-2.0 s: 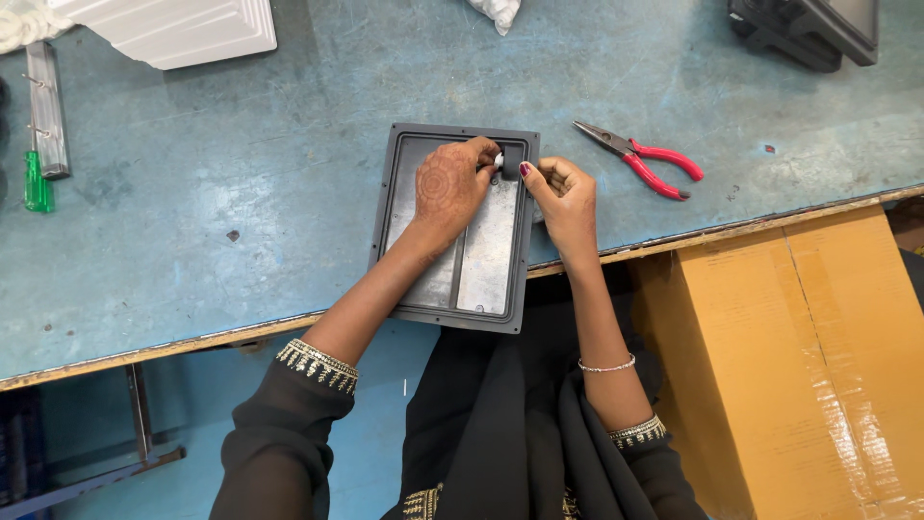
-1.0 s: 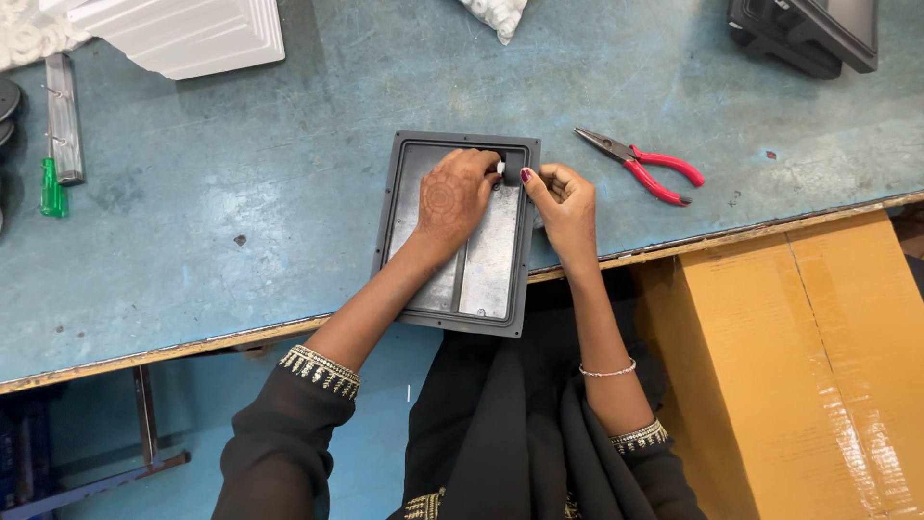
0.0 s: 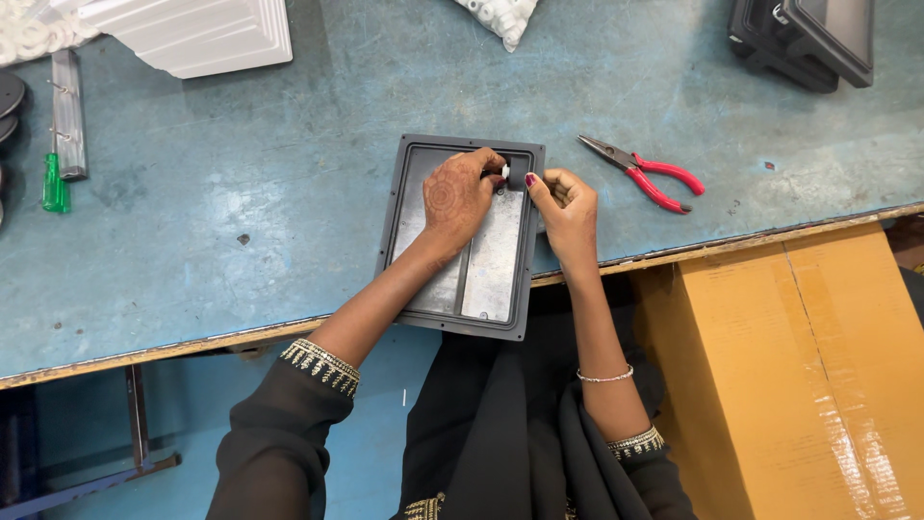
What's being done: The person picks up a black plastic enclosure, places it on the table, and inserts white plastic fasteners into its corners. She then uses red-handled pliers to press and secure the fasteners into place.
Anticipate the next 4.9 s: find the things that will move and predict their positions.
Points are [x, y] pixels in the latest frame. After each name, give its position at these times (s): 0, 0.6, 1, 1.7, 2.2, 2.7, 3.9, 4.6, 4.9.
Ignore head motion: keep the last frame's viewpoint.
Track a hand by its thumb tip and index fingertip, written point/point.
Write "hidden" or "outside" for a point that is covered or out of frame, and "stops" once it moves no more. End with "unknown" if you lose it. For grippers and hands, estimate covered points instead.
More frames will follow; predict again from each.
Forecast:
left hand: [497, 177]/[499, 163] [500, 182]/[498, 166] [498, 180]/[500, 167] [493, 184]/[498, 171] [488, 183]/[493, 177] [499, 209]/[501, 164] [495, 187]/[500, 173] [488, 199]/[499, 179] [486, 205]/[485, 197]

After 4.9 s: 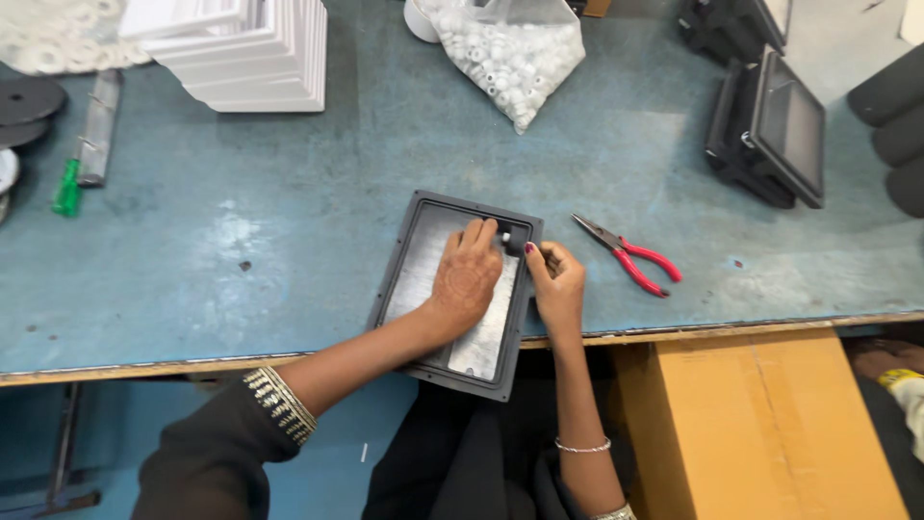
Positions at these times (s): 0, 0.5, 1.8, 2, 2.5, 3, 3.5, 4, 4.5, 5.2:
left hand: [487, 265]/[487, 257] [487, 265]/[489, 257] [504, 232]/[510, 222] [513, 238]/[510, 226] [504, 231]/[499, 226] stops

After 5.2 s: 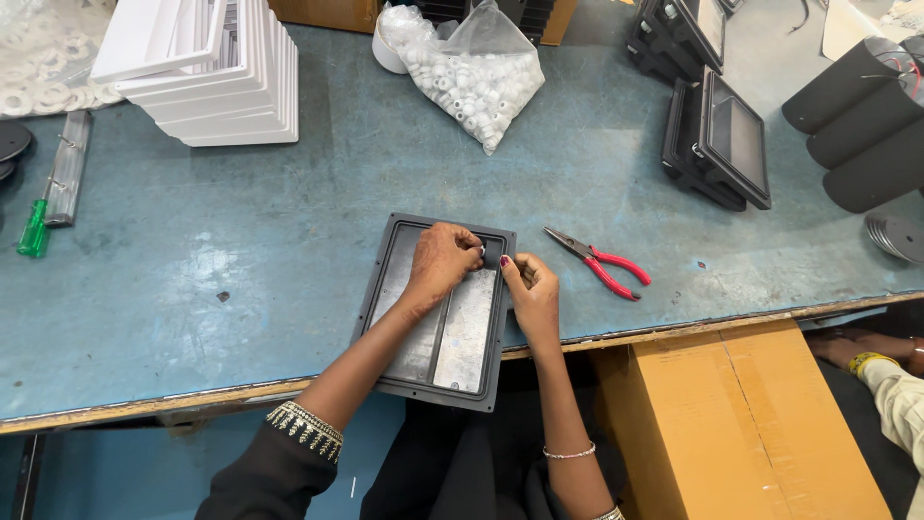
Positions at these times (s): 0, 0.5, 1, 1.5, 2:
left hand: [480, 248]/[480, 244] [476, 245]/[479, 243] [476, 247]/[477, 244] [501, 243]/[477, 243] [522, 266]/[485, 226]

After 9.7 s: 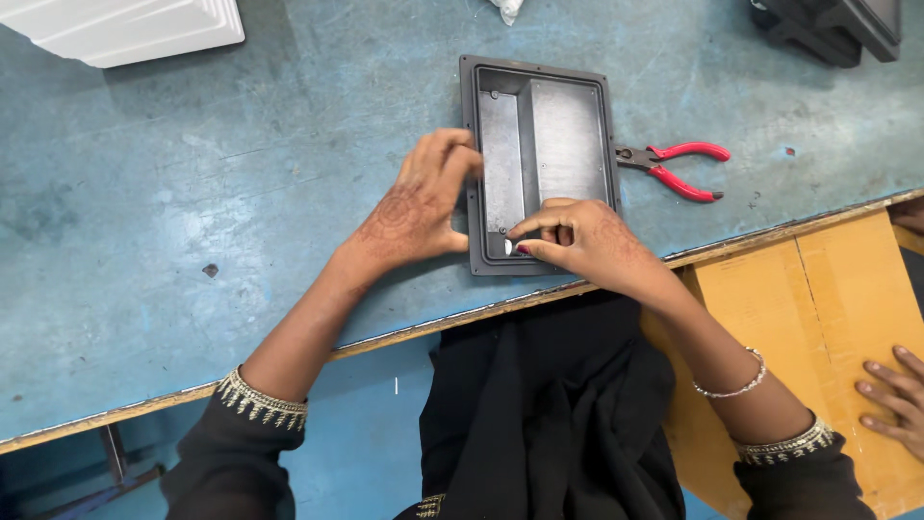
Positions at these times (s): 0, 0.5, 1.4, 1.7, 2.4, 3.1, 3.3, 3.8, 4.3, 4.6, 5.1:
black plastic enclosure: [540, 168] [536, 168] [529, 166] [529, 166] [522, 169] [516, 169] stops
left hand: [475, 238]/[478, 172] [465, 258]/[469, 266] [482, 256]/[465, 271] stops
right hand: [523, 251]/[512, 239] [516, 259]/[507, 242] [513, 264]/[504, 243] [515, 263]/[501, 245] [507, 249]/[502, 238] [499, 295]/[492, 236] [511, 304]/[504, 249] [499, 316]/[499, 263] [488, 300]/[491, 243] [501, 304]/[503, 251] [488, 301]/[494, 246]

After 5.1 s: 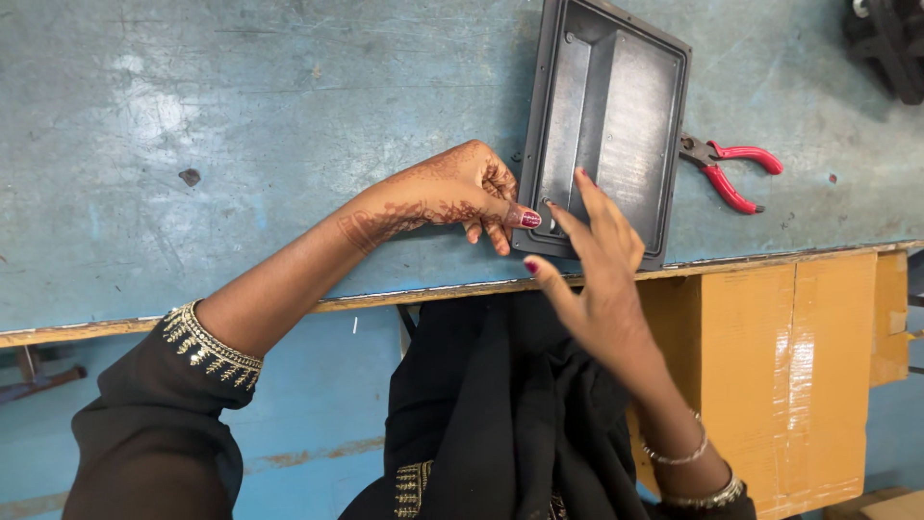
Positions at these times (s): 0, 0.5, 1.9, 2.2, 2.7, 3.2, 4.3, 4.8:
black plastic enclosure: [603, 133] [606, 128] [597, 133] [604, 133] [608, 131] [617, 130] [615, 124] [628, 137]
small white plastic fastener: [553, 222] [554, 223] [546, 228] [546, 218] [548, 216] [549, 210] [549, 202] [549, 202]
red-handled pliers: [718, 162] [718, 162] [718, 162] [718, 162] [718, 162] [718, 162] [718, 162] [749, 170]
left hand: [536, 223]/[500, 229] [530, 224]/[501, 227] [518, 222]/[491, 223] [523, 218]/[492, 217] [526, 216]/[493, 215] [531, 209]/[497, 206] [527, 203]/[501, 205] [512, 213]/[511, 214]
right hand: [529, 270]/[552, 210] [561, 239]/[556, 212] [551, 235]/[548, 220] [556, 222]/[549, 210] [551, 225]/[550, 209] [558, 208]/[553, 195] [732, 160]/[809, 101] [755, 212]/[799, 167]

